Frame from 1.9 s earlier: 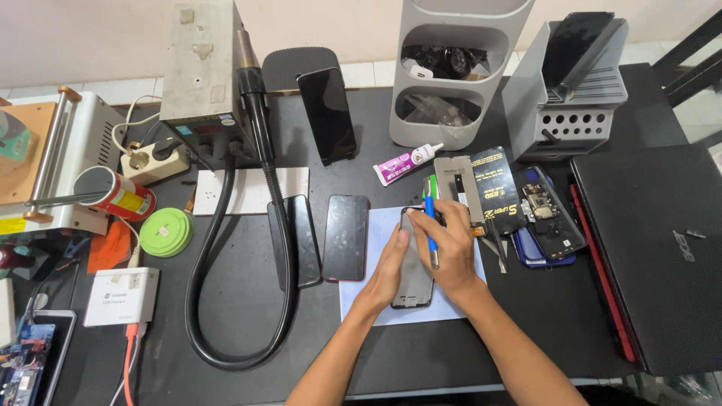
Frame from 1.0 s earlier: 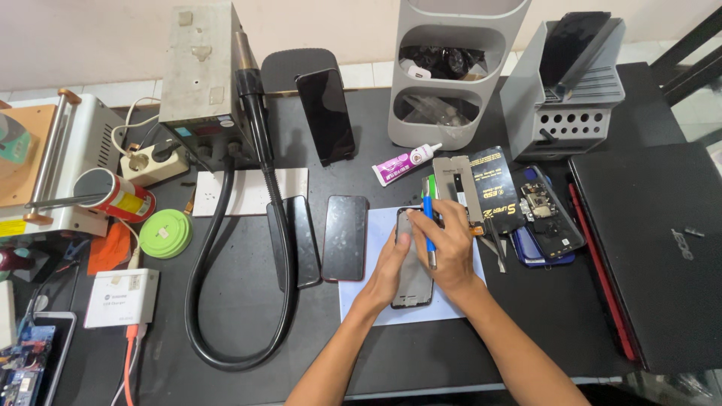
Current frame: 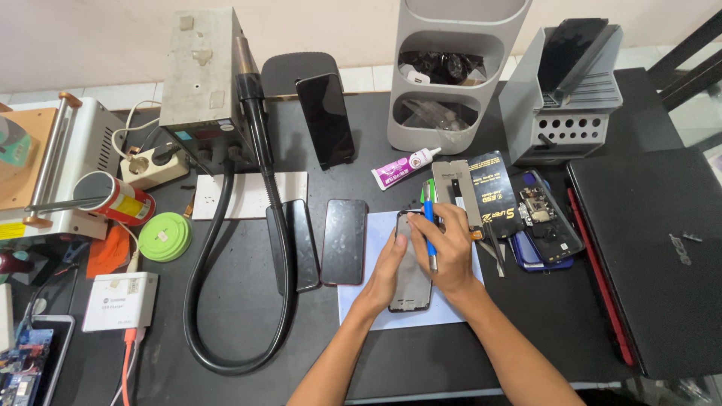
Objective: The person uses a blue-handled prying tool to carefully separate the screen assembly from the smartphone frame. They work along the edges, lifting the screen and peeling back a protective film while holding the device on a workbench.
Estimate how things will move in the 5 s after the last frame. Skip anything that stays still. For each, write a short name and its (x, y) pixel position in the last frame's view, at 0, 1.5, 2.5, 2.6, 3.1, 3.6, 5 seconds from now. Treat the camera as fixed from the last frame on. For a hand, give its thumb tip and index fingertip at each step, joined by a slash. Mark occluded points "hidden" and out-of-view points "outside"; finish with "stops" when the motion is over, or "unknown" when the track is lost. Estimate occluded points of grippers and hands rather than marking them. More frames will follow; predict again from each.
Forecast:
smartphone frame with grey inner plate: (412, 264) (413, 264) (400, 244) (399, 246) (405, 247) (406, 252) (406, 258)
blue-handled prying tool: (430, 229) (448, 220) (505, 229) (502, 234) (493, 246) stops
thin dark precision tool: (496, 242) hidden hidden hidden hidden (429, 207) (424, 213)
left hand: (401, 235)/(416, 214) (397, 229)/(438, 247) (371, 217)/(417, 215) (371, 219)/(416, 216) (378, 217)/(423, 217) (384, 221)/(424, 226) (386, 229)/(415, 226)
right hand: (413, 228)/(412, 215) (431, 220)/(431, 208) (492, 236)/(513, 229) (492, 241)/(510, 231) (501, 244)/(507, 244) (427, 216)/(434, 200) (420, 230)/(414, 213)

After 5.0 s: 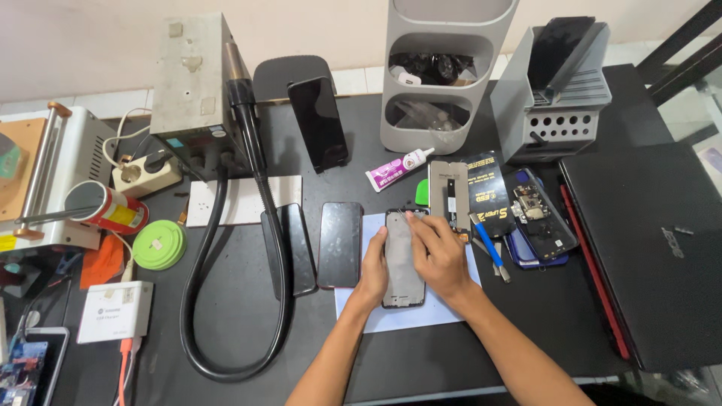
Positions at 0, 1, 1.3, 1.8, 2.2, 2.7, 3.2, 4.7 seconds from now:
smartphone frame with grey inner plate: (403, 258) (404, 262) (404, 260) (403, 262) (404, 262) (406, 268) (410, 275) (406, 257)
thin dark precision tool: (420, 213) (416, 215) (416, 214) (416, 215) (415, 215) (444, 218) (442, 222) (519, 231)
left hand: (382, 230)/(411, 227) (386, 230)/(412, 227) (383, 231)/(412, 229) (382, 234)/(411, 230) (385, 233)/(412, 230) (392, 232)/(432, 246) (404, 237)/(438, 260) (387, 222)/(429, 228)
right hand: (416, 230)/(410, 213) (418, 230)/(409, 214) (416, 229)/(409, 215) (417, 231)/(411, 219) (413, 229)/(407, 215) (433, 221)/(436, 209) (423, 226)/(432, 229) (513, 232)/(524, 228)

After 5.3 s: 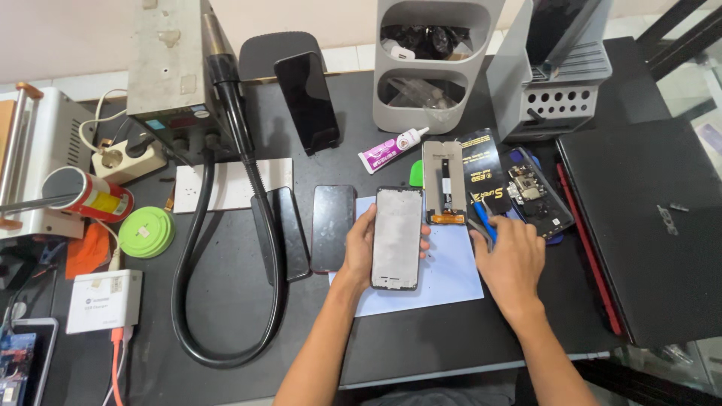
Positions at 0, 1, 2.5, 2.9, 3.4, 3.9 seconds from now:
blue-handled prying tool: (486, 223) (422, 185) (433, 199) (429, 202) (430, 202) (426, 206)
right hand: (476, 232)/(491, 221) (415, 191)/(422, 182) (423, 204)/(433, 193) (420, 203)/(425, 195) stops

